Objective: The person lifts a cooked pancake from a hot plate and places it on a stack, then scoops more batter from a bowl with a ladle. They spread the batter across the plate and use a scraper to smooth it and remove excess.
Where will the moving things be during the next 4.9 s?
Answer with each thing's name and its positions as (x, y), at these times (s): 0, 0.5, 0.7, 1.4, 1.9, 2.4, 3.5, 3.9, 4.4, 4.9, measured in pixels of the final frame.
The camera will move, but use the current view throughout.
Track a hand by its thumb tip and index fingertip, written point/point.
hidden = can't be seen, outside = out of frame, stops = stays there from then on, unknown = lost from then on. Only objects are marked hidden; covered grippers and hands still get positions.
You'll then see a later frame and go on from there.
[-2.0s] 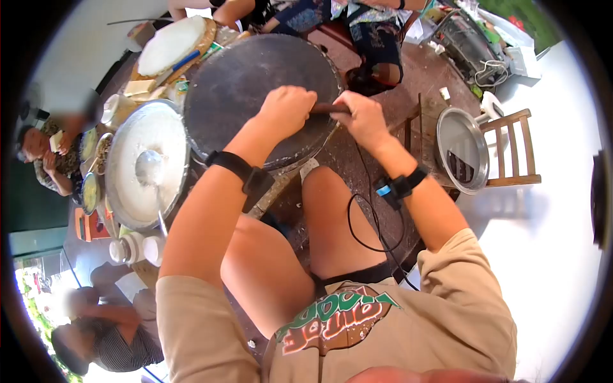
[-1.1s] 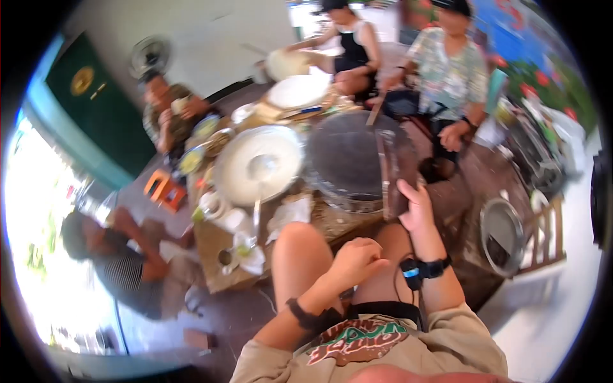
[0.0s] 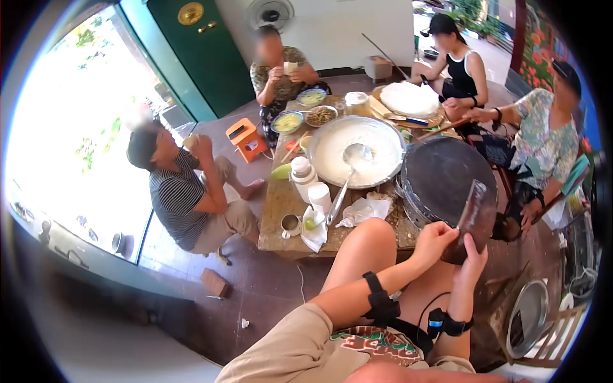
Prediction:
dark brown flat scraper: (471, 220) (485, 232) (519, 240) (524, 316) (525, 311) (524, 312) (530, 315) (551, 315) (536, 328) (511, 347)
left hand: (455, 230)/(453, 235) (472, 233)/(471, 237) (454, 211)/(451, 214) (356, 222)/(356, 212) (353, 217)/(347, 215) (357, 226)/(350, 215) (335, 234)/(331, 224) (326, 226)/(326, 216) (324, 214)/(322, 202) (394, 221)/(399, 206)
right hand: (468, 235)/(473, 227) (482, 246)/(489, 238) (514, 254)/(521, 255) (521, 319)/(523, 321) (517, 319)/(521, 322) (514, 321)/(517, 322) (536, 316)/(539, 320) (553, 320)/(555, 326) (537, 337)/(532, 345) (510, 351)/(508, 352)

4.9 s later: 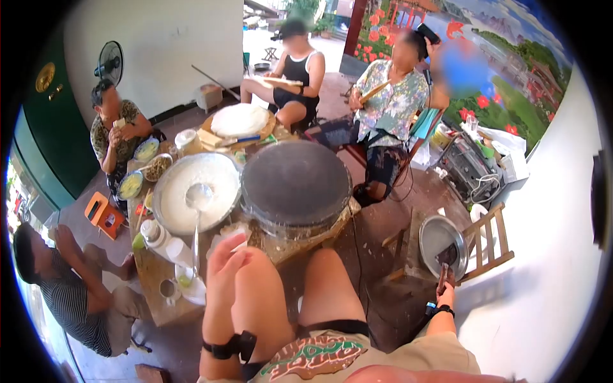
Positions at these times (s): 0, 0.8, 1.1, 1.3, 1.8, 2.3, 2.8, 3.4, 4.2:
dark brown flat scraper: (444, 278) (458, 264) (491, 221) (466, 236) (465, 249) (468, 250) (466, 249) (466, 256) (469, 264)
long metal ladle: (197, 218) (197, 218) (197, 218) (197, 218) (199, 219) (178, 181) (174, 159) (217, 200) (216, 205)
left hand: (242, 252)/(241, 235) (288, 228)/(293, 222) (290, 231)/(294, 227) (249, 231)/(253, 221) (205, 246)/(204, 254) (180, 208)/(182, 209) (169, 215)/(161, 201) (213, 227)/(209, 229) (204, 213)/(212, 216)
right hand: (447, 281)/(445, 282) (464, 263)/(461, 265) (484, 232)/(493, 229) (461, 248)/(469, 243) (462, 258)/(470, 257) (467, 257)/(476, 259) (466, 256)/(473, 259) (466, 261)/(474, 264) (474, 263)/(470, 266)

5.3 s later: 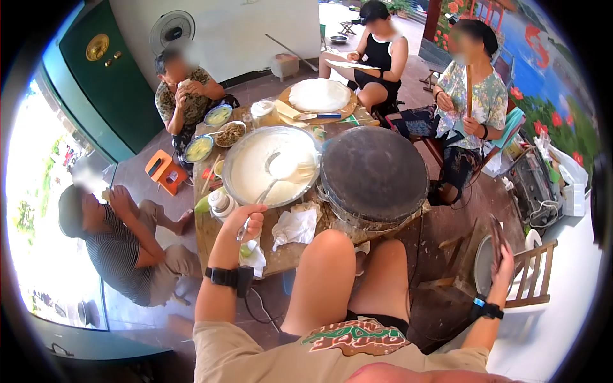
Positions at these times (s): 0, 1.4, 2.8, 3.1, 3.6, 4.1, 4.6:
dark brown flat scraper: (497, 241) (296, 156) (297, 152) (299, 157) (298, 157) (296, 156) (288, 165)
long metal ladle: (272, 184) (265, 164) (278, 149) (271, 155) (259, 163) (253, 161) (257, 156)
left hand: (260, 205)/(264, 208) (264, 190)/(260, 195) (265, 162)/(271, 164) (255, 172)/(262, 175) (224, 188)/(237, 192) (208, 188)/(224, 192) (218, 182)/(234, 185)
right hand: (503, 247)/(503, 241) (302, 157)/(300, 159) (301, 154)/(303, 157) (304, 158)/(305, 160) (309, 155)/(311, 155) (304, 152)/(305, 155) (295, 162)/(297, 167)

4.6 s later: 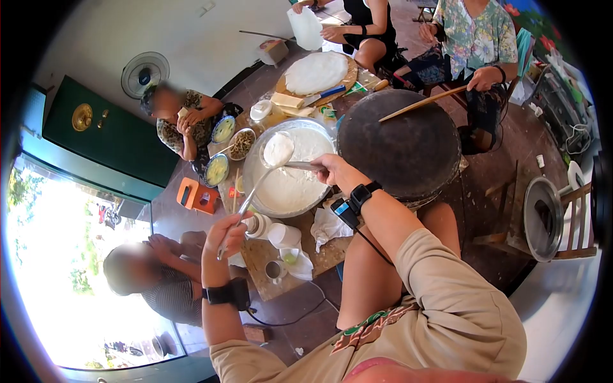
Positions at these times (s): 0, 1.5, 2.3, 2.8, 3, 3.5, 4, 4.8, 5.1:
dark brown flat scraper: (303, 166) (305, 144) (310, 155) (278, 169) (266, 171) (269, 157) (306, 161) (311, 128) (301, 140)
long metal ladle: (262, 177) (230, 191) (222, 188) (224, 186) (228, 182) (225, 183) (221, 183) (239, 205) (246, 209)
left hand: (234, 216)/(251, 213) (221, 201)/(233, 201) (219, 202)/(227, 201) (223, 189)/(224, 199) (225, 183)/(227, 193) (220, 185)/(220, 195) (214, 193)/(224, 192) (236, 224)/(241, 225) (242, 227)/(247, 229)
right hand: (310, 160)/(313, 165) (308, 137)/(305, 141) (313, 149)/(315, 147) (301, 165)/(292, 160) (288, 173)/(277, 171) (284, 160)/(272, 156) (315, 158)/(313, 147) (313, 118)/(311, 113) (307, 126)/(304, 123)

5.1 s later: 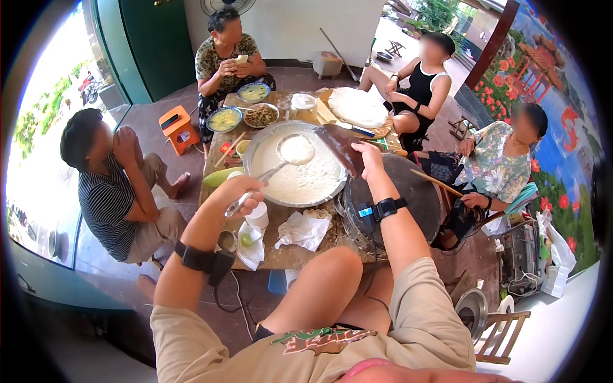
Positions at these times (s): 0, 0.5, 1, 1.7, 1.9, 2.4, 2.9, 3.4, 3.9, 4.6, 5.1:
dark brown flat scraper: (338, 149) (344, 160) (373, 173) (496, 299) (467, 306) (470, 306) (467, 306) stops
long metal ladle: (276, 169) (286, 169) (282, 169) (294, 189) (301, 192) stops
left hand: (260, 182)/(262, 187) (259, 183)/(272, 187) (258, 192)/(265, 193) (281, 213)/(285, 212) (289, 215)/(293, 215) (285, 217)/(289, 215) (286, 216)/(292, 215) (282, 217)/(291, 216) (280, 217)/(289, 216) (279, 219)/(287, 219) (277, 217)/(289, 214)
right hand: (352, 144)/(350, 140) (354, 156)/(353, 152) (387, 173)/(384, 169) (496, 307)/(491, 308) (471, 314)/(467, 313) (472, 309)/(471, 307) (470, 311)/(467, 308) (464, 313)/(461, 309) (466, 312)/(464, 309) stops

